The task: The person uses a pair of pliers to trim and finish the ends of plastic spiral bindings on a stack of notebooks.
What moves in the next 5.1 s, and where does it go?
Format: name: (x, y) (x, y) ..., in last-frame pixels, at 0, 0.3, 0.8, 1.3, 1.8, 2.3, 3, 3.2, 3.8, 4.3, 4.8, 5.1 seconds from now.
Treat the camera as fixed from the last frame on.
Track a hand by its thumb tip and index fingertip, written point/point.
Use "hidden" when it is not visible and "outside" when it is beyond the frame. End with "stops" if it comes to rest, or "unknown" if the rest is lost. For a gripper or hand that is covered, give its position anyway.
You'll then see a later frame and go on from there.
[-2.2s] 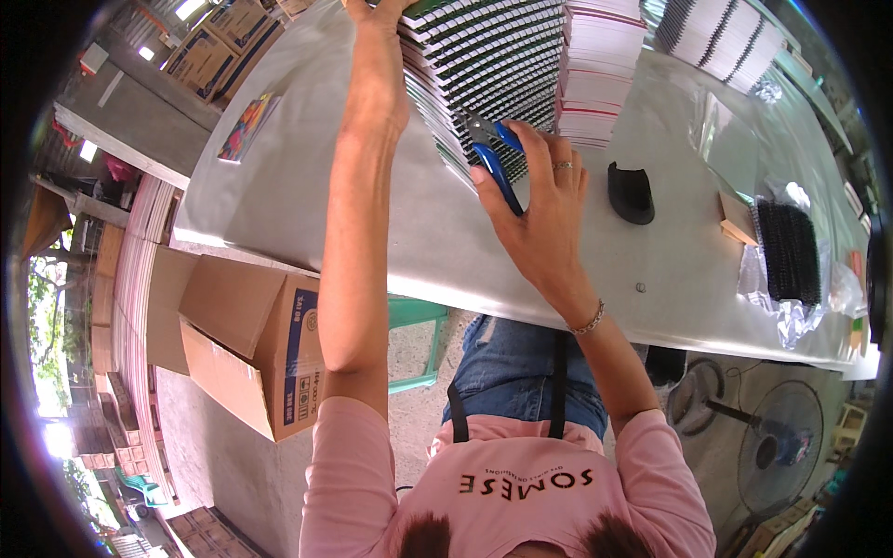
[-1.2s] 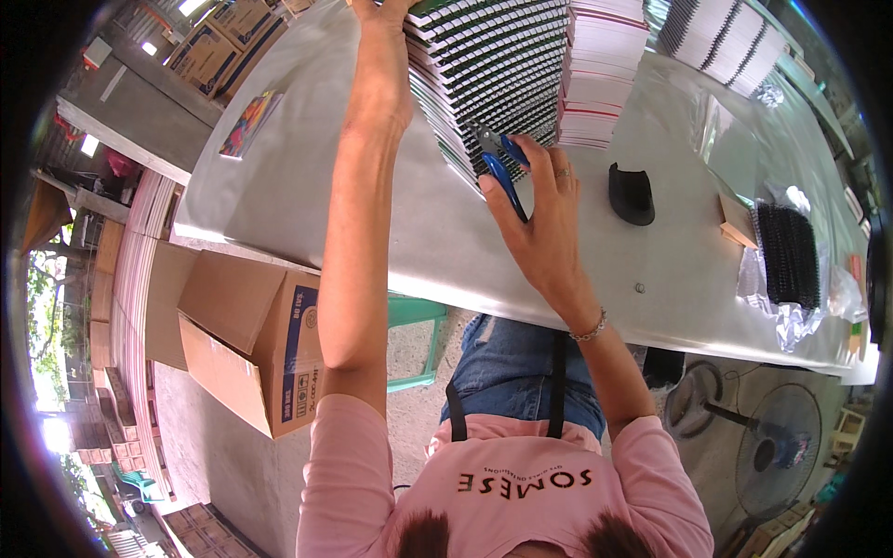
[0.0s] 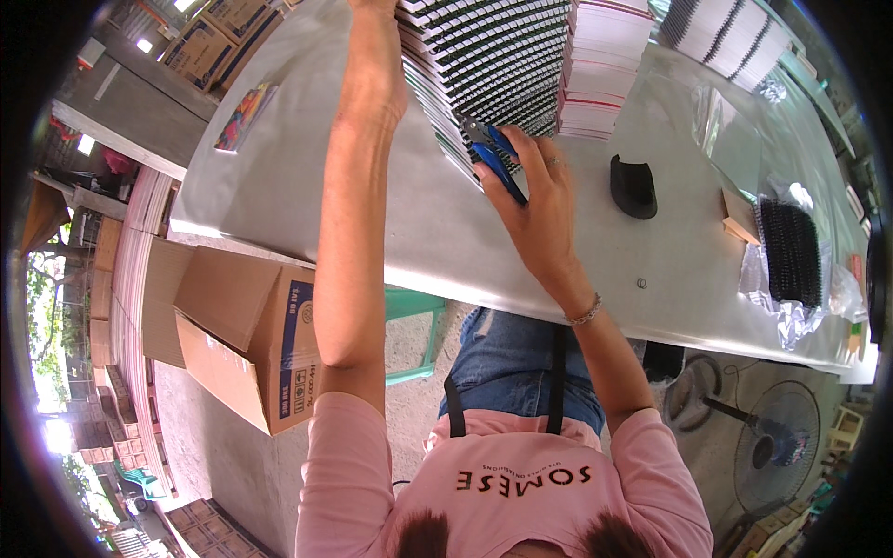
blue-handled pliers: (488, 146) (487, 157) (488, 152) (484, 165) (491, 159) (493, 162) (495, 170) (499, 167) (491, 178) stops
stack of green spiral notebooks: (484, 67) (487, 70) (488, 70) (491, 80) (488, 82) (487, 86) (489, 90) (489, 91) (490, 95) (491, 98) stops
right hand: (479, 171)/(501, 129) (502, 152)/(474, 172) (479, 181)/(513, 132) (496, 162)/(478, 166) (481, 185)/(514, 137) (482, 183)/(503, 150) (482, 192)/(495, 165) (488, 191)/(518, 150) (488, 191)/(490, 171) (489, 195)/(511, 158) (491, 203)/(519, 161) (489, 201)/(510, 167)

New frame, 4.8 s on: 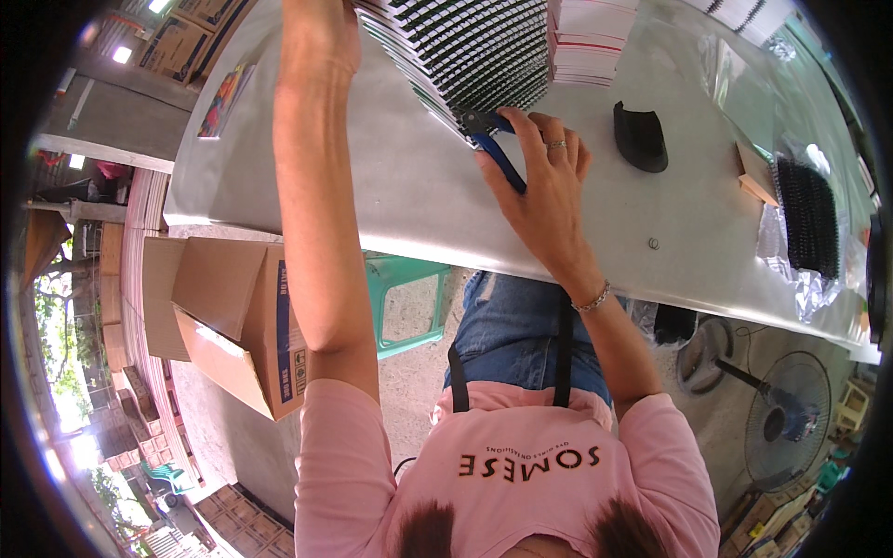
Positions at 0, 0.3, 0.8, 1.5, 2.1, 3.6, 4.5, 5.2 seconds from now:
stack of green spiral notebooks: (466, 46) (467, 48) (470, 62) (473, 59) (460, 52) (479, 67) (467, 67) (466, 68)
right hand: (481, 159)/(509, 112) (478, 157)/(499, 119) (484, 161)/(507, 118) (478, 154)/(487, 136) (480, 162)/(504, 121) (487, 169)/(504, 142) (470, 172)/(492, 132) (488, 166)/(509, 129)

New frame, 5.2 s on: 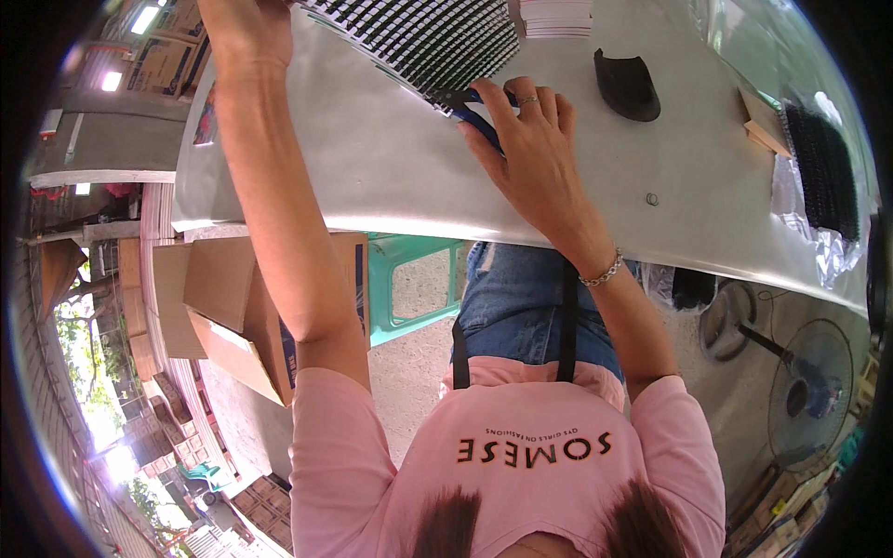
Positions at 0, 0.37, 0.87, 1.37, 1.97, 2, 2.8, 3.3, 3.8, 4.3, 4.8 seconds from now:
blue-handled pliers: (467, 110) (462, 115) (466, 116) (488, 104) (469, 117) (469, 117) (470, 121) (492, 134) (479, 117) (496, 130) (477, 123)
stack of green spiral notebooks: (430, 35) (429, 39) (436, 43) (453, 36) (441, 45) stops
right hand: (465, 131)/(482, 90) (465, 135)/(479, 93) (462, 135)/(475, 97) (472, 120)/(484, 103) (466, 132)/(480, 101) (465, 131)/(480, 103) (470, 137)/(485, 101) (469, 121)/(486, 114) (480, 132)/(497, 102) (477, 125)/(492, 111) (478, 139)/(498, 111)

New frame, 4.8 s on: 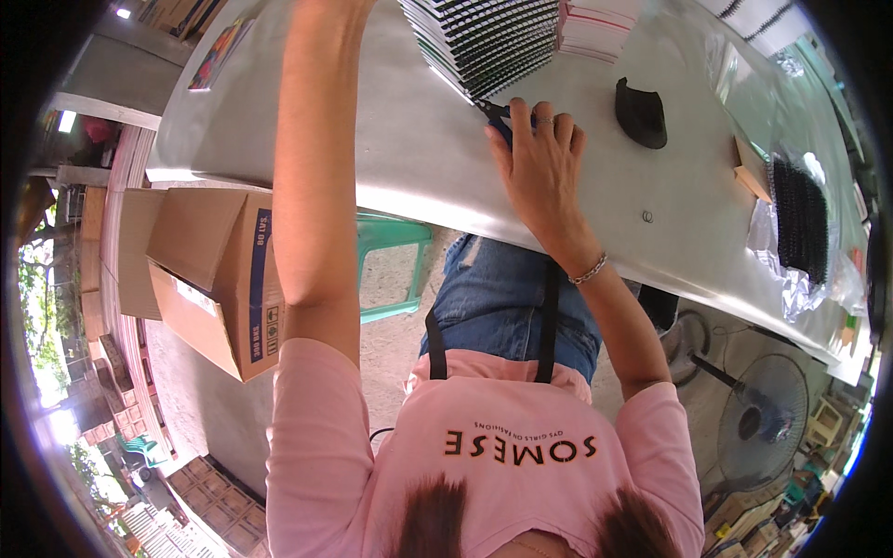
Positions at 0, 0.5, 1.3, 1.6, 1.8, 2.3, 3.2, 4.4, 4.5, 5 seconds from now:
blue-handled pliers: (497, 117) (492, 116) (493, 118) (486, 112) (529, 122) (643, 140) stops
stack of green spiral notebooks: (484, 39) (486, 40) (488, 34) (485, 30) (492, 10) outside outside (466, 3) (466, 5) outside
right hand: (491, 134)/(515, 111) (487, 128)/(507, 110) (494, 134)/(512, 114) (481, 128)/(500, 110) (491, 105)/(511, 122) (592, 99)/(604, 71) (542, 70)/(542, 36) (539, 68)/(546, 38) (540, 69)/(546, 40) (541, 71)/(543, 46)

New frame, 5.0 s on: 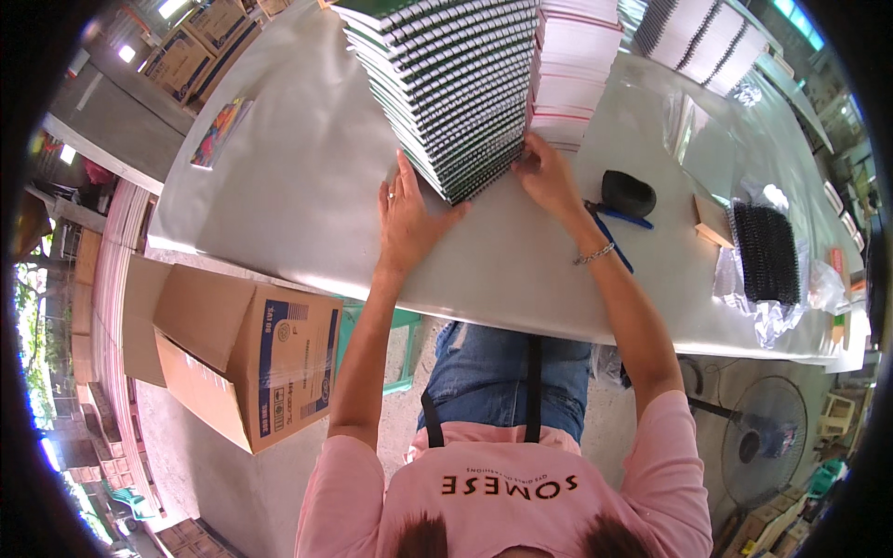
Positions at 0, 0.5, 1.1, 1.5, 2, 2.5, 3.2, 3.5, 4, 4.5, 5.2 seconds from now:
blue-handled pliers: (608, 223) (608, 223) (608, 223) (608, 223) (608, 223) (608, 223) (608, 223) (609, 232) (627, 234) (663, 201) (526, 70)
stack of green spiral notebooks: (449, 92) (445, 93) (431, 87) (401, 91) (384, 89) (415, 94) (429, 95) (456, 84) (450, 82) (456, 84) (436, 82)
black curved plastic piece: (628, 193) (628, 193) (628, 193) (628, 193) (628, 193) (628, 193) (628, 193) (628, 193) (636, 194) (662, 200) (662, 200)
left hand: (465, 209)/(392, 152) (435, 212)/(414, 157) (394, 164)/(386, 144) (398, 198)/(380, 176) (420, 210)/(379, 184) (396, 193)/(385, 173) (398, 192)/(392, 174) (316, 112)/(283, 70) (441, 147)/(501, 53) (435, 168)/(492, 64) (342, 101)/(327, 62)
right hand: (514, 164)/(515, 138) (497, 210)/(512, 170) (412, 263)/(434, 209) (525, 136)/(504, 130) (437, 80)/(408, 89) (503, 127)/(486, 145) (602, 250)/(632, 185) (606, 259)/(618, 212) (616, 248)/(635, 214) (685, 202)/(637, 185) (502, 112)/(530, 45)

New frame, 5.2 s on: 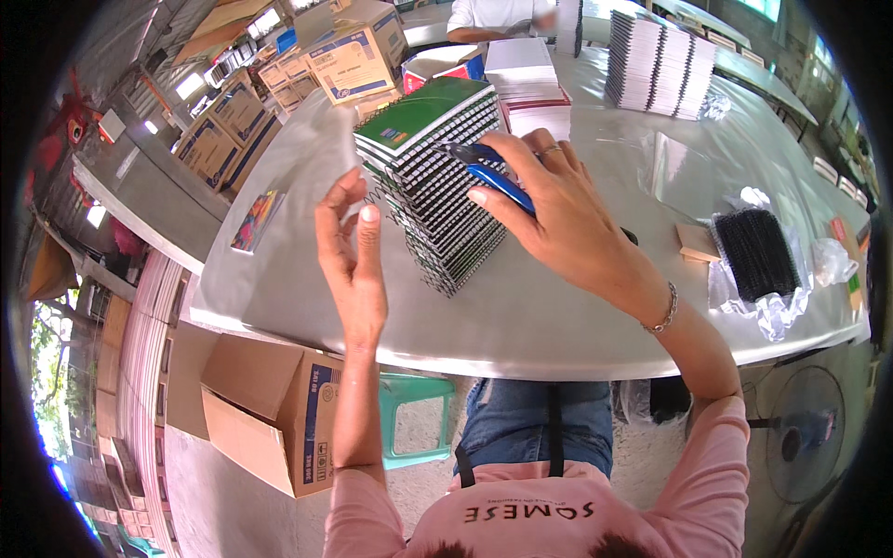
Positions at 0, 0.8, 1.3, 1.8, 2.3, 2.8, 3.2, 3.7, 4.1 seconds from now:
blue-handled pliers: (486, 167) (455, 175) (449, 176) (451, 182) (467, 185) (457, 185) (456, 189) (454, 187) (472, 192)
left hand: (369, 203)/(354, 172) (391, 176)/(386, 160) (377, 178)/(384, 167) (384, 183)/(385, 168) (376, 186)/(377, 173) (399, 190)/(392, 180) (398, 190)/(392, 180) (398, 192)/(393, 181) (381, 195)/(380, 183)
right hand: (478, 199)/(490, 144) (453, 199)/(460, 145) (448, 197)/(471, 168) (450, 206)/(465, 162) (459, 207)/(476, 161) (455, 206)/(468, 159) (454, 212)/(468, 164) (452, 210)/(467, 168) (460, 217)/(481, 187)

